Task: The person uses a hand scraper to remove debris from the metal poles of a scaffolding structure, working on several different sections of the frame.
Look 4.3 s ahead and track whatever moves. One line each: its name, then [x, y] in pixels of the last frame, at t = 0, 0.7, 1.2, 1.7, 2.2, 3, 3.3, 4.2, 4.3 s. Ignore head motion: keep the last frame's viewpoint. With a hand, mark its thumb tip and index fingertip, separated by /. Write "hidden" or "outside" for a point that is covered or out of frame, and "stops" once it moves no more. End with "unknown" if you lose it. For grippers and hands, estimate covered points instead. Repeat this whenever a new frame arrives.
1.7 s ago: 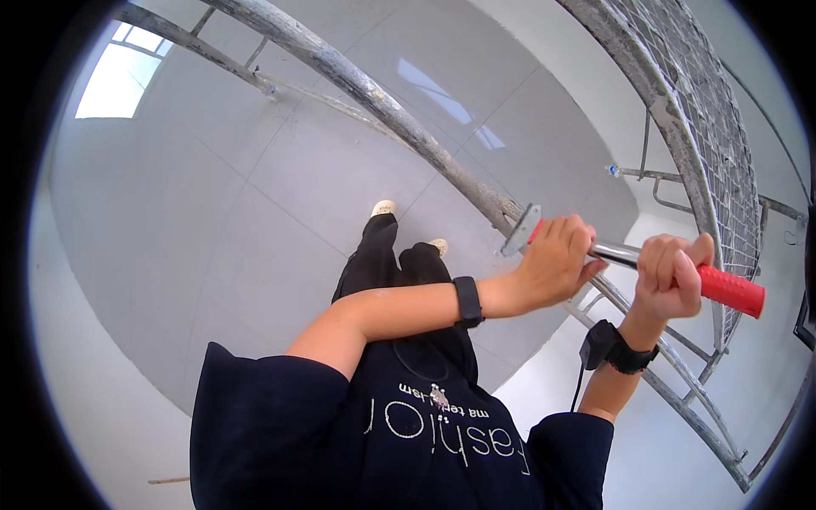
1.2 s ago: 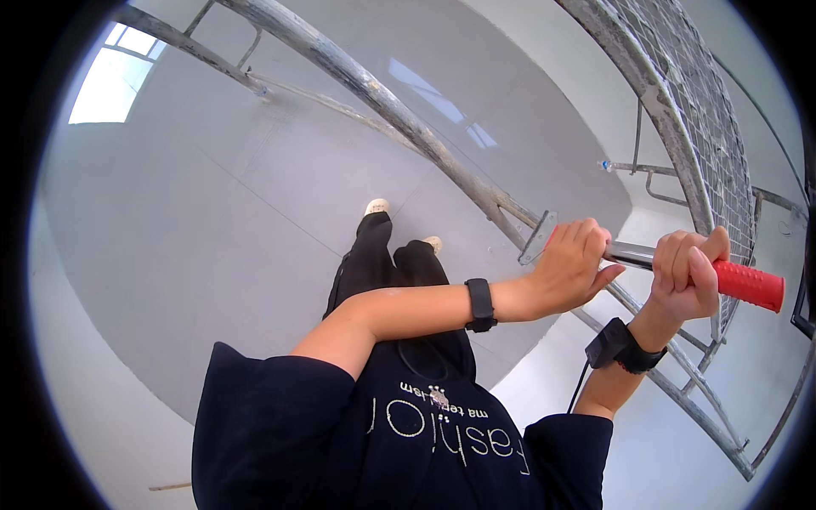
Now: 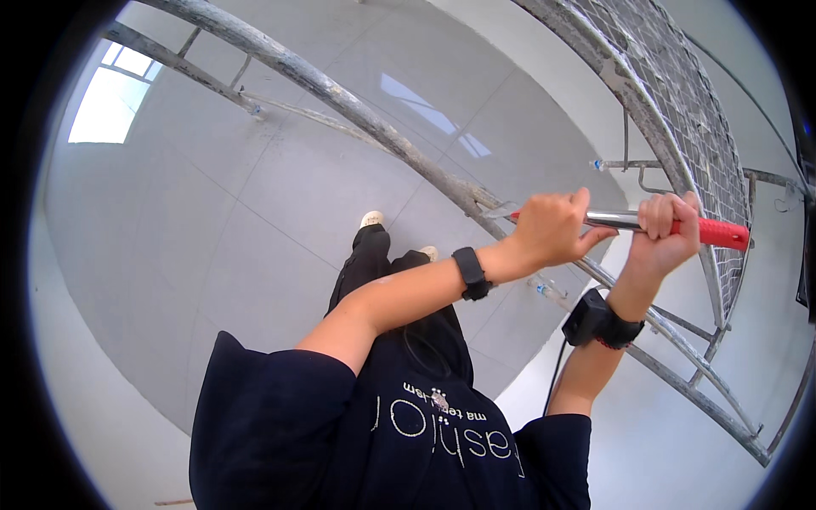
red-handled metal scraper: [625, 221] [610, 223] [603, 203] [616, 227] [652, 261] [608, 219] [619, 226] [594, 329] [590, 330]
left hand: [604, 235]/[572, 214] [590, 234]/[565, 215] [593, 222]/[564, 203] [605, 248]/[580, 223] [627, 271]/[612, 250] [580, 231]/[570, 214] [576, 236]/[572, 215] [603, 283]/[583, 290] [597, 283]/[580, 292]
right hand: [674, 197]/[677, 221] [659, 206]/[663, 228] [660, 178]/[668, 202] [684, 217]/[689, 238] [713, 256]/[716, 274] [666, 208]/[669, 228] [666, 212]/[670, 232] [583, 378]/[603, 382] [574, 379]/[595, 384]

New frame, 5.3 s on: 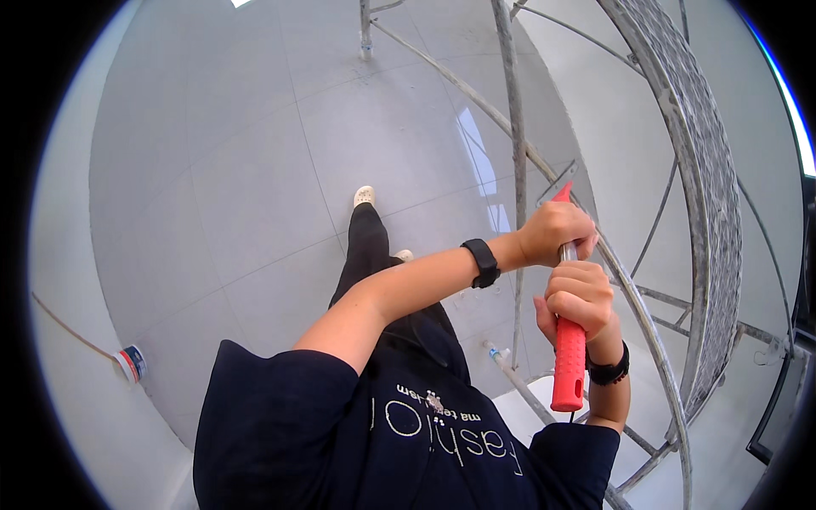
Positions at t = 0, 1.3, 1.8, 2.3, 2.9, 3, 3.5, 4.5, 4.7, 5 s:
red-handled metal scraper: [569, 268] [559, 221] [595, 216] [620, 231] [612, 229] [610, 224] [630, 238] [505, 170] [509, 174] [485, 155]
left hand: [591, 237]/[574, 240] [577, 198]/[554, 200] [602, 199]/[584, 201] [610, 219]/[613, 215] [611, 204]/[594, 208] [607, 201]/[594, 203] [619, 230]/[615, 218] [515, 133]/[518, 156] [517, 137]/[522, 157] [490, 123]/[496, 145]
right hand: [546, 298]/[564, 309] [542, 255]/[562, 249] [578, 233]/[603, 238] [626, 234]/[640, 248] [608, 226]/[626, 246] [610, 220]/[624, 240] [646, 233]/[651, 253] [472, 154]/[490, 158] [479, 150]/[495, 155] [460, 144]/[473, 149]

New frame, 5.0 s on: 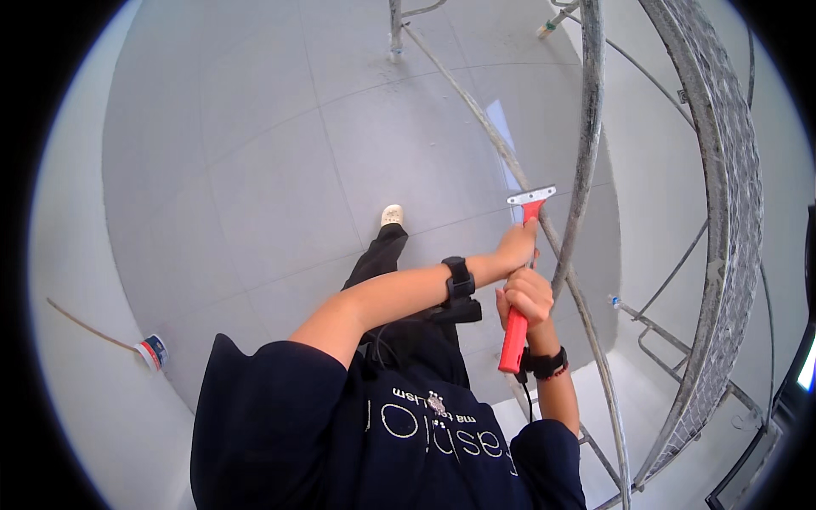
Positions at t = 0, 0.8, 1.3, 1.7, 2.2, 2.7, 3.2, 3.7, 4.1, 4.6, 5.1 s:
red-handled metal scraper: [524, 273] [522, 241] [520, 253] [569, 249] [681, 358] [612, 259] [590, 238] [571, 180] [582, 194] [569, 178] [545, 148]
left hand: [533, 216]/[535, 237] [531, 201]/[528, 217] [524, 209]/[521, 224] [516, 261]/[507, 273] [439, 214]/[432, 203] [565, 207]/[561, 242] [563, 198]/[558, 213] [536, 156]/[537, 166] [545, 171]/[542, 181] [529, 157]/[530, 170] [510, 130]/[511, 142]
right hand: [503, 282]/[515, 295] [508, 237]/[514, 252] [508, 266]/[519, 268] [602, 281]/[591, 270] [714, 393]/[705, 388] [636, 261]/[628, 262] [610, 238]/[604, 242] [588, 175]/[582, 174] [595, 187]/[593, 189] [574, 173]/[573, 175] [548, 143]/[546, 142]

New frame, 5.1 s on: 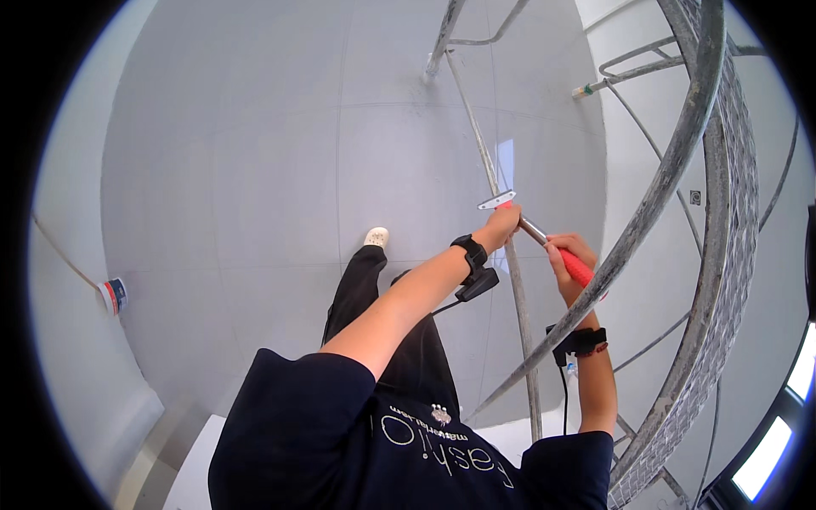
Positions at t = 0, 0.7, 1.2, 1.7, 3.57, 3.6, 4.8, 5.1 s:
red-handled metal scraper: [547, 244] [562, 273] [584, 343] [578, 350] [560, 261] [555, 254] [572, 297] [573, 300]
left hand: [519, 207]/[516, 220] [540, 231]/[536, 242] [569, 299]/[560, 308] [561, 307]/[556, 320] [537, 221]/[537, 239] [534, 215]/[534, 232] [554, 254]/[554, 263] [554, 253]/[555, 265]
right hand: [553, 250]/[551, 248] [593, 315]/[595, 292] [594, 370]/[594, 341] [588, 370]/[586, 346] [565, 267]/[558, 250] [561, 263]/[554, 245] [579, 300]/[575, 284] [578, 302]/[574, 290]

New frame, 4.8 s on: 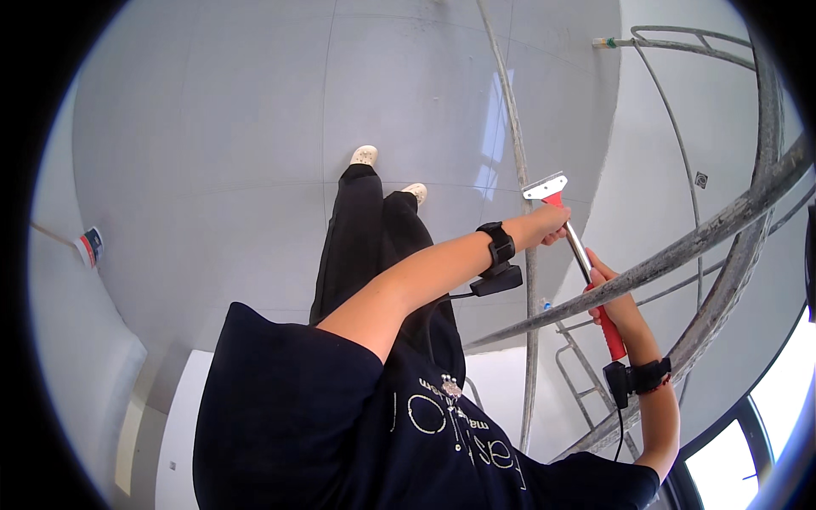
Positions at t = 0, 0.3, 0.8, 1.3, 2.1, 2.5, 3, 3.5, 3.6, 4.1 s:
red-handled metal scraper: [584, 264] [584, 268] [587, 270] [575, 242] [588, 244] [562, 193] [588, 237] [597, 383] [577, 396] [510, 437]
left hand: [571, 215]/[568, 223] [570, 213]/[569, 225] [569, 216]/[566, 224] [558, 183]/[556, 199] [564, 191]/[560, 208] [541, 145]/[533, 160] [552, 179]/[544, 185] [486, 225]/[482, 224] [485, 269]/[481, 266] [457, 387]/[456, 369]
right hand: [594, 273]/[589, 253] [593, 275]/[588, 259] [595, 271]/[589, 256] [582, 240]/[576, 224] [597, 241]/[586, 231] [569, 196]/[561, 182] [589, 269]/[591, 226] [585, 419]/[608, 379] [567, 429]/[590, 393] [495, 459]/[519, 434]

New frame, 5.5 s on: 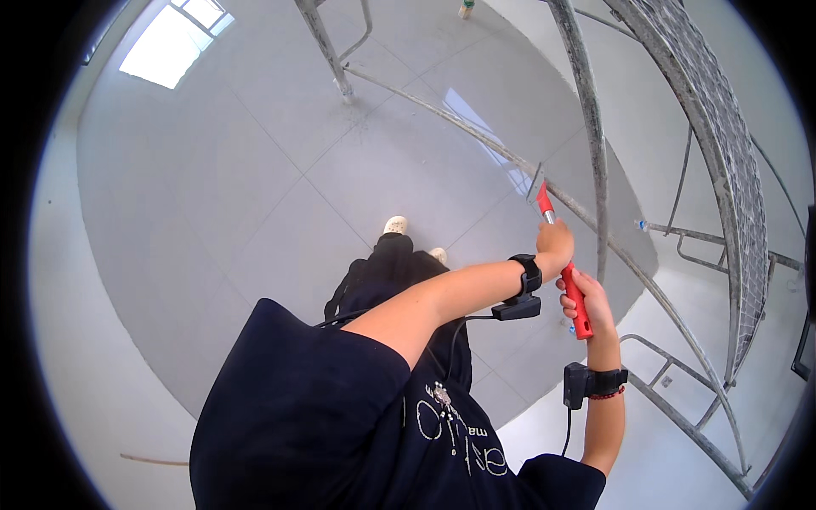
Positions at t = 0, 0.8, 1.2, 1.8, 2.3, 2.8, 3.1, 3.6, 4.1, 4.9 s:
red-handled metal scraper: [561, 258] [534, 244] [561, 271] [523, 245] [545, 262] [479, 180] [520, 183] [557, 250] [550, 236] [577, 242]
left hand: [557, 218]/[554, 231] [526, 205]/[530, 222] [558, 236]/[557, 250] [519, 214]/[517, 227] [544, 234]/[541, 246] [484, 150]/[478, 158] [518, 161]/[510, 163] [551, 211]/[543, 220] [541, 190]/[529, 201] [563, 199]/[558, 211]
right hand: [574, 269]/[563, 273] [545, 261]/[538, 260] [570, 298]/[563, 292] [534, 269]/[530, 261] [552, 291]/[553, 282] [492, 192]/[492, 191] [528, 192]/[521, 196] [573, 269]/[562, 260] [561, 250]/[554, 239] [590, 253]/[582, 241]

